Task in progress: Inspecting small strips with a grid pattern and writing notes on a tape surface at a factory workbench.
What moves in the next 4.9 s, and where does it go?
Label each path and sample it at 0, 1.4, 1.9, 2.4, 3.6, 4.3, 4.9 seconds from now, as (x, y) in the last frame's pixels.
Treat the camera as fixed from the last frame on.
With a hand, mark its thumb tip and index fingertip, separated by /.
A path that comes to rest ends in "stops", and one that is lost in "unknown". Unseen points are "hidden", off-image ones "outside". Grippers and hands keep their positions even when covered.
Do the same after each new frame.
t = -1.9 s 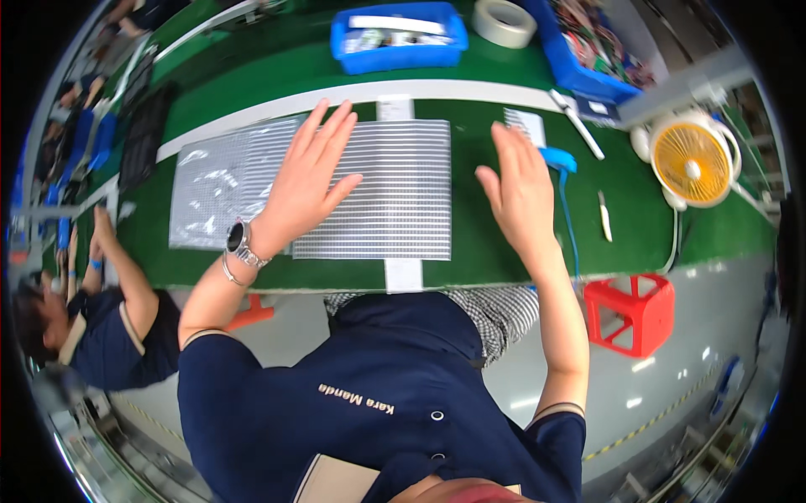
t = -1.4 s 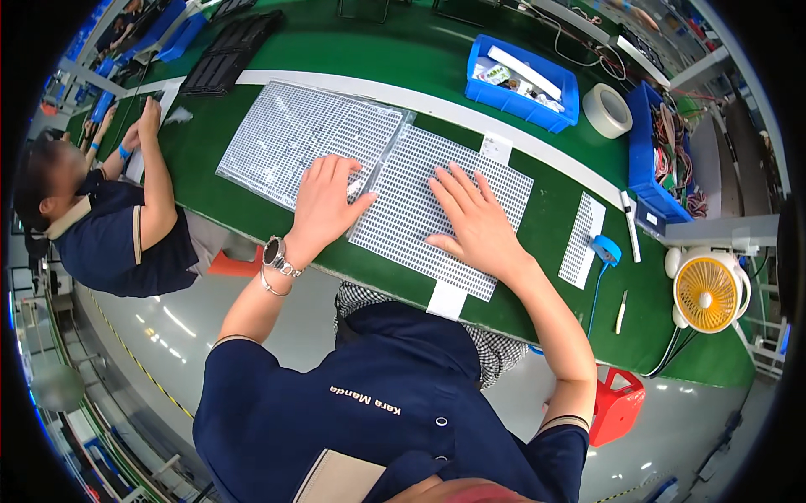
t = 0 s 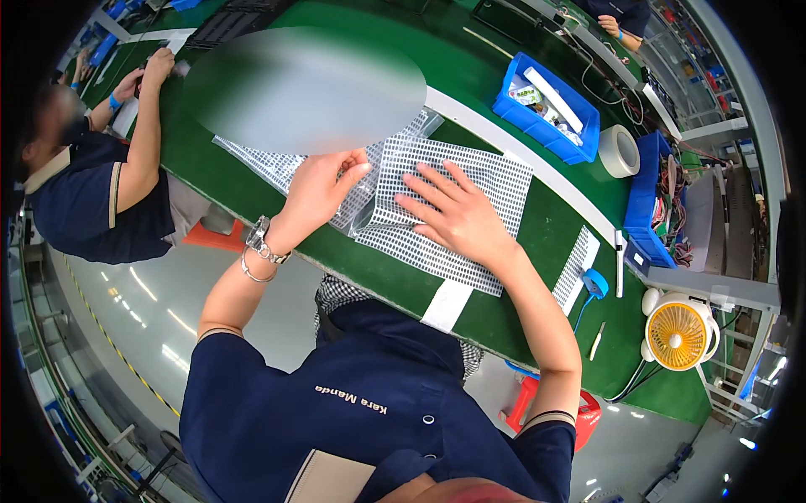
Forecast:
large grid-pattern sticker sheet: (443, 214) (440, 208) (433, 203) (381, 174) (348, 176) (347, 158) (303, 139)
clear plastic bag of grid sheets: (315, 157) (313, 156) (326, 136) (310, 137) (331, 164) (339, 152) (303, 139)
left hand: (368, 168)/(359, 165) (341, 150)/(338, 154) (376, 173)/(368, 168) (368, 165)/(359, 159) (363, 261)/(362, 210) (290, 163)/(310, 153) (258, 160)/(243, 146)
right hand: (419, 231)/(401, 197) (403, 209)/(397, 183) (369, 191)/(373, 172) (336, 171)/(323, 142) (403, 212)/(380, 184) (482, 208)/(472, 190) (351, 173)/(353, 138)

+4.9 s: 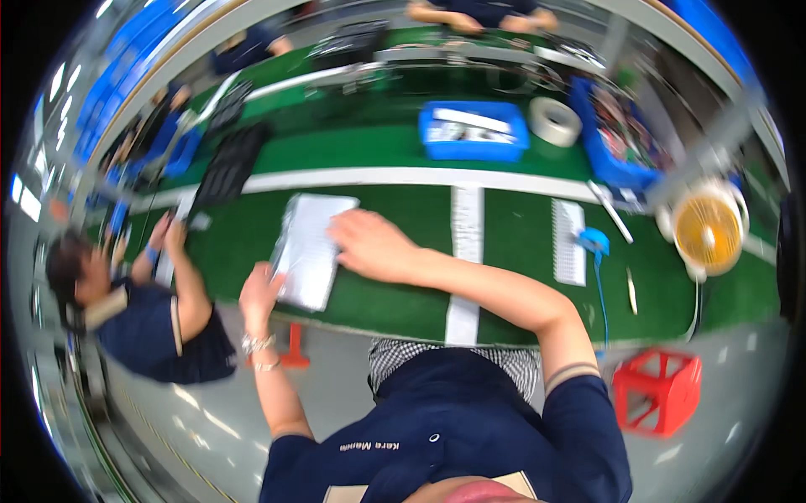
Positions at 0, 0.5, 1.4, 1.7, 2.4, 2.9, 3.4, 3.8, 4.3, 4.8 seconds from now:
large grid-pattern sticker sheet: (311, 249) (381, 227) (767, 305) (717, 286) (719, 293) (719, 293) (719, 293) (719, 293) (719, 293) hidden
clear plastic bag of grid sheets: (311, 249) (378, 226) (767, 311) (718, 287) (717, 297) stops
white marker pen: (613, 216) (613, 216) (613, 216) (613, 216) (613, 216) (613, 216) (614, 215) (635, 239) (658, 256) (658, 256)
left hand: (285, 277)/(271, 270) (343, 255)/(333, 246) (521, 274)/(544, 233) (469, 254)/(483, 215) (450, 248)/(457, 216) (451, 258)/(459, 228) (449, 256)/(457, 228) (449, 261)/(456, 232) (454, 264)/(463, 235) (465, 264)/(475, 239)
right hand: (349, 258)/(339, 232) (434, 230)/(456, 169) (753, 333)/(753, 332) (727, 316)/(734, 332) (625, 249)/(633, 245) (626, 286)/(635, 284) (613, 231)/(629, 228) (637, 256)/(645, 257) (611, 235)/(614, 236) (591, 217)/(596, 212)

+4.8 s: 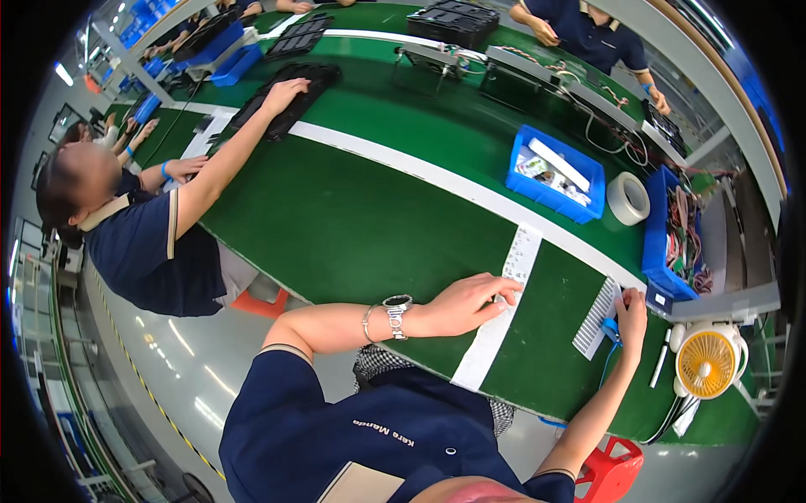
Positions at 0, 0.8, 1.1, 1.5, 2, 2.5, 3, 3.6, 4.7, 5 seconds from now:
small grid-pattern sticker strip: (597, 318) (500, 300) (495, 298) (491, 299) (488, 303) (490, 308) (486, 313) (506, 320) (500, 323) (498, 326)
left hand: (501, 307)/(520, 287) (507, 286)/(506, 281) (499, 278)/(499, 278) (502, 275)/(499, 279) (507, 277)/(500, 283) (501, 280)/(507, 280) (502, 286)/(504, 287) (500, 294)/(499, 295) stops
right hand: (619, 300)/(626, 298) (536, 282)/(538, 270) (550, 285)/(547, 263) (548, 288)/(542, 267) (548, 291)/(545, 278) (524, 302)/(527, 300) (513, 298)/(518, 299) (513, 299)/(518, 302) (509, 299)/(515, 303) (509, 300)/(518, 310)

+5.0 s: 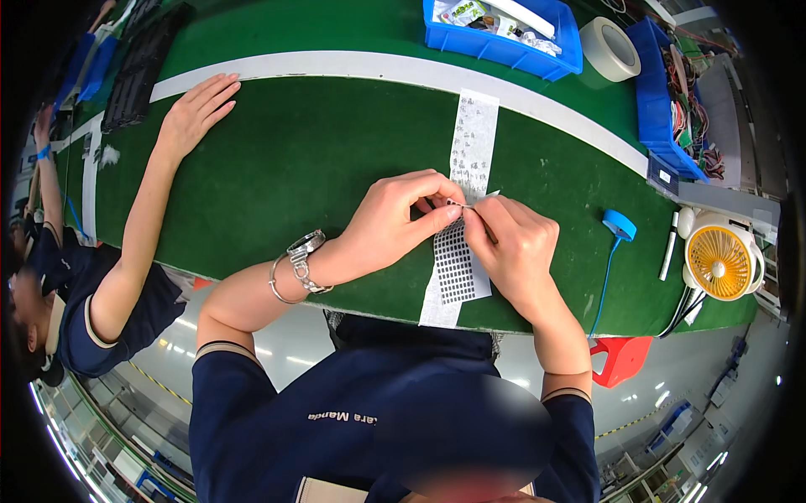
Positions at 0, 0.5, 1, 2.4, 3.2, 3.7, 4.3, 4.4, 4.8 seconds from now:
small grid-pattern sticker strip: (460, 251) (453, 256) (443, 255) (450, 264) (455, 263) (453, 257) stops
small white-handled metal tool: (476, 213) (490, 217) (492, 218) (482, 226) (485, 217) (478, 209) (477, 217) (477, 217) (476, 224)
right hand: (468, 210)/(484, 222) (467, 216)/(472, 220) (469, 213)/(473, 218) (459, 224)/(465, 224) (464, 211)/(472, 216) (466, 212)/(477, 215) (459, 216)/(462, 217) (458, 216)/(462, 217) (454, 220)/(463, 223)

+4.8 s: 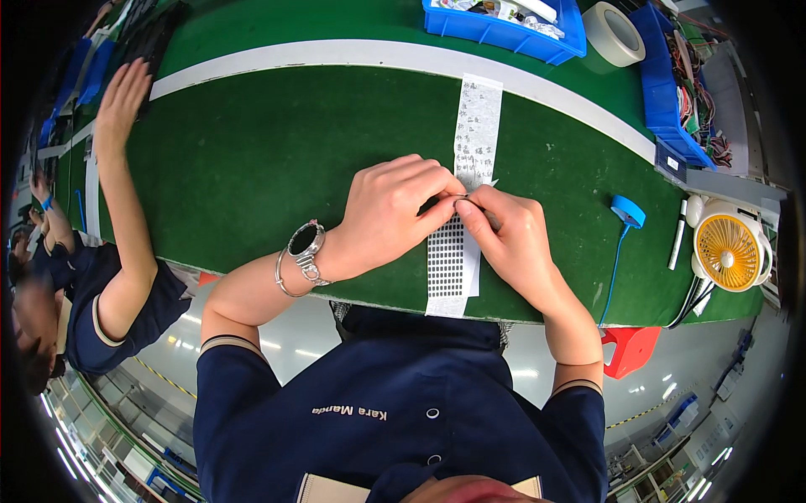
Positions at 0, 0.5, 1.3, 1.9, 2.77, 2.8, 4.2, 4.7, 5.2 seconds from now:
small grid-pattern sticker strip: (453, 248) (450, 254) (446, 265) (450, 249) (451, 245) (451, 245) (458, 247) (453, 247) (449, 251)
small white-handled metal tool: (481, 210) (488, 208) (485, 217) (498, 199) (483, 195) (482, 195) (496, 197) (482, 194) (482, 199)
left hand: (448, 201)/(447, 194) (457, 208)/(451, 201) (452, 217)/(451, 210) (455, 200)/(455, 193) stops
right hand: (459, 207)/(469, 210) (467, 208)/(477, 210) (466, 218)/(479, 223) (480, 198)/(488, 202) (472, 200)/(480, 202) (472, 200)/(481, 202) (475, 199)/(484, 205) (473, 198)/(481, 202) (473, 202)/(487, 208)

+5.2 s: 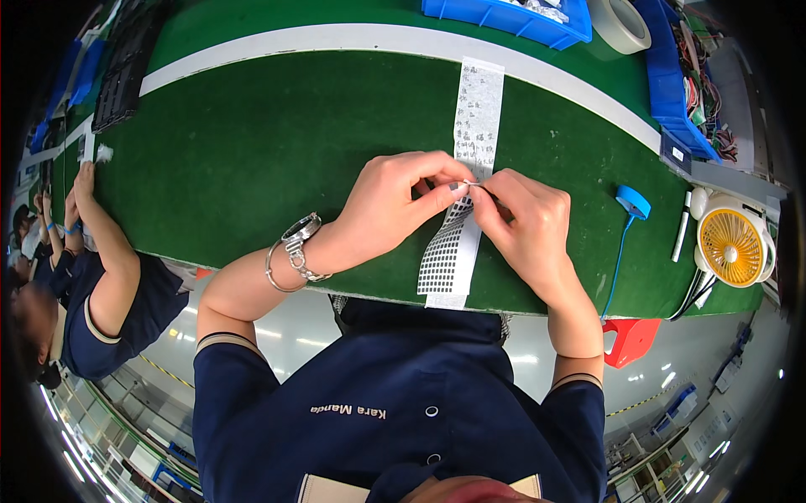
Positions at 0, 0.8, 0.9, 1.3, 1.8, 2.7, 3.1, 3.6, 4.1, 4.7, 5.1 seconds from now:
small grid-pattern sticker strip: (450, 241) (445, 248) (444, 248) (448, 247) (455, 235) (461, 240) (462, 238) (461, 237) (465, 225) (447, 220) (442, 222)
small white-handled metal tool: (484, 187) (491, 198) (490, 198) (491, 199) (496, 187) (482, 186) (495, 194) (498, 198) (527, 168) (503, 178) (487, 185)
right hand: (475, 191)/(489, 197) (467, 201)/(475, 205) (468, 200)/(475, 205) (470, 194)/(480, 200) (479, 189)/(486, 193) (475, 190)/(491, 198) (472, 195)/(477, 200) (471, 195)/(475, 206) (499, 173)/(508, 169) (491, 181)/(501, 184) (475, 189)/(483, 191)

